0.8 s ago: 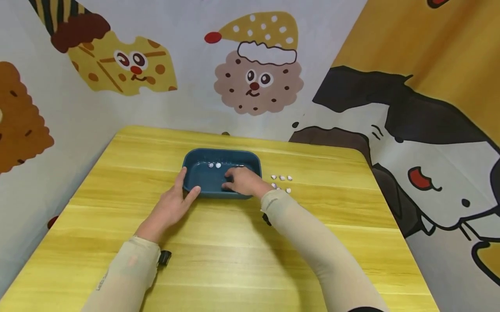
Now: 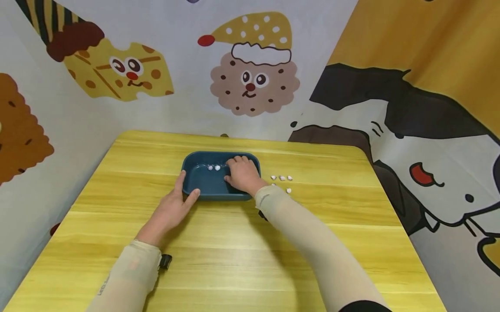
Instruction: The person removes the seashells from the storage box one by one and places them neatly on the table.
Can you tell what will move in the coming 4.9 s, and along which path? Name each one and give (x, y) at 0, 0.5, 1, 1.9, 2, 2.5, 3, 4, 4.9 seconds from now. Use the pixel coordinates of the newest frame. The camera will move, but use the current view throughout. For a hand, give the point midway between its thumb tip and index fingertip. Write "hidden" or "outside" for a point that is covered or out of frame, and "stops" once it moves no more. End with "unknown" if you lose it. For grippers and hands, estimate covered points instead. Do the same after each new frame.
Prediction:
left hand: (190, 180) (190, 180) (191, 180) (193, 181) (193, 181) (192, 182) (166, 181) (182, 178) (187, 180)
right hand: (226, 171) (233, 173) (234, 174) (237, 175) (237, 176) (237, 173) (313, 160) (226, 166) (226, 175)

